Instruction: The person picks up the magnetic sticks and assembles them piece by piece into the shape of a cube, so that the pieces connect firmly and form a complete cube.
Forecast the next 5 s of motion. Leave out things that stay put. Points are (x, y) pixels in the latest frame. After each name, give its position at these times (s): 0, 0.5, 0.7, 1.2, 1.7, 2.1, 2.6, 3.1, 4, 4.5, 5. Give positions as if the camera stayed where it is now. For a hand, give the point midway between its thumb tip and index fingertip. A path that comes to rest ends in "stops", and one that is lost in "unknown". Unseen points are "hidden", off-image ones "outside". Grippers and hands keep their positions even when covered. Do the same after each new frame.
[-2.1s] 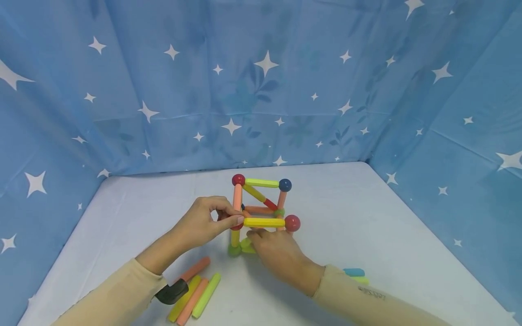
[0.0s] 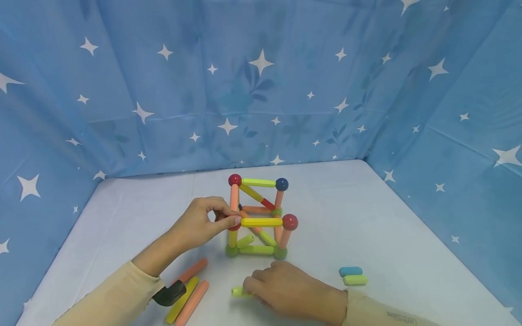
long lime green magnetic stick: (251, 292) (267, 266) (264, 256) (265, 249) (264, 247) (260, 256) (265, 253) (268, 236) (269, 231) (269, 230) (264, 259)
right hand: (257, 302) (268, 284) (267, 276) (263, 269) (262, 264) (262, 269) (266, 260) (262, 240) (264, 236) (265, 234) (260, 266)

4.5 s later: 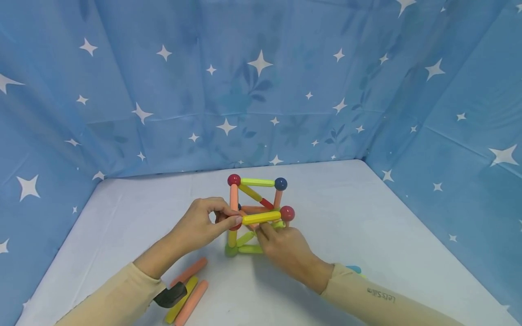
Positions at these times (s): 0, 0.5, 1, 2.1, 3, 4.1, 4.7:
long lime green magnetic stick: (268, 229) (263, 259) (272, 249) (264, 244) (268, 228) (271, 231) (267, 233)
right hand: (264, 233) (259, 265) (267, 250) (271, 248) (274, 232) (278, 232) (273, 234)

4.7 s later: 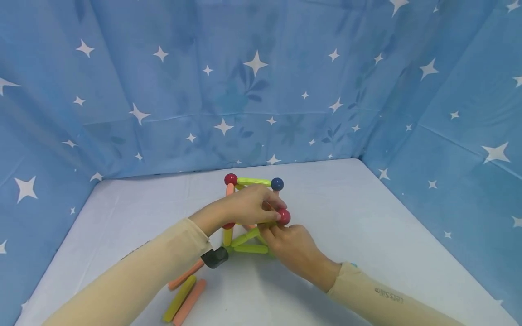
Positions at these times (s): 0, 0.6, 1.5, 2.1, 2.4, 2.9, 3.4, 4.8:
magnetic stick and ball cube frame: (254, 216) (253, 216) (247, 211) (248, 204) (248, 206) (253, 211) stops
long lime green magnetic stick: (262, 230) (251, 226) (251, 226) hidden hidden hidden hidden hidden
long orange magnetic stick: (189, 302) (189, 302) (189, 302) (189, 302) (189, 302) (189, 302) (189, 302) (236, 279)
left hand: (286, 215) (237, 224) (220, 202) (237, 198) (242, 217) (235, 218) stops
right hand: (270, 232) (282, 216) unknown

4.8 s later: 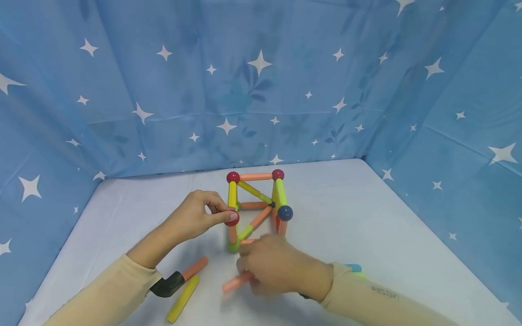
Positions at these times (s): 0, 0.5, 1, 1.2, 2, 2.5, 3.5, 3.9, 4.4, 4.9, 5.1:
long orange magnetic stick: (241, 280) (259, 222) (261, 216) stops
short blue magnetic stick: (352, 268) hidden hidden hidden hidden hidden (341, 266) (281, 258) (264, 238) (271, 236) (271, 236)
left hand: (238, 219) (239, 220) (252, 221) (250, 220) (245, 218) stops
right hand: (254, 282) (268, 226) (269, 220) (275, 216) (288, 218) (318, 253) (345, 266) (281, 261) (270, 241) (253, 264) (233, 288)

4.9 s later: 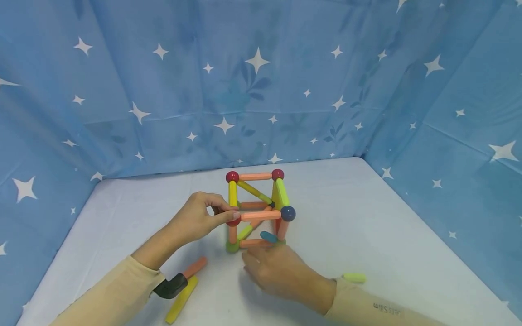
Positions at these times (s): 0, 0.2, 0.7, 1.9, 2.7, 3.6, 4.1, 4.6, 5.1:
long orange magnetic stick: (192, 272) (192, 272) (190, 271) (254, 277) hidden (250, 237) (252, 235) (244, 257) (256, 268)
long yellow magnetic stick: (182, 300) (182, 300) (182, 300) (217, 280) (213, 304) stops
right hand: (252, 264) (231, 289) (206, 281) (259, 280) (246, 277) (257, 243) (260, 240) (251, 256) (256, 274)

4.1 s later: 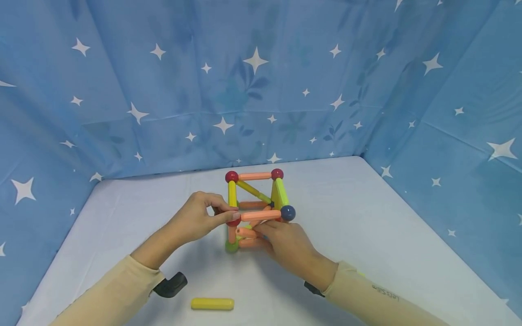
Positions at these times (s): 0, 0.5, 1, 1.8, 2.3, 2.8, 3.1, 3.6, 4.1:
long orange magnetic stick: (251, 235) (243, 256) (255, 268) (249, 236) (250, 229) stops
right hand: (259, 239) (250, 256) (255, 273) (251, 241) (253, 235) (249, 232) (260, 240) (285, 236) (287, 237)

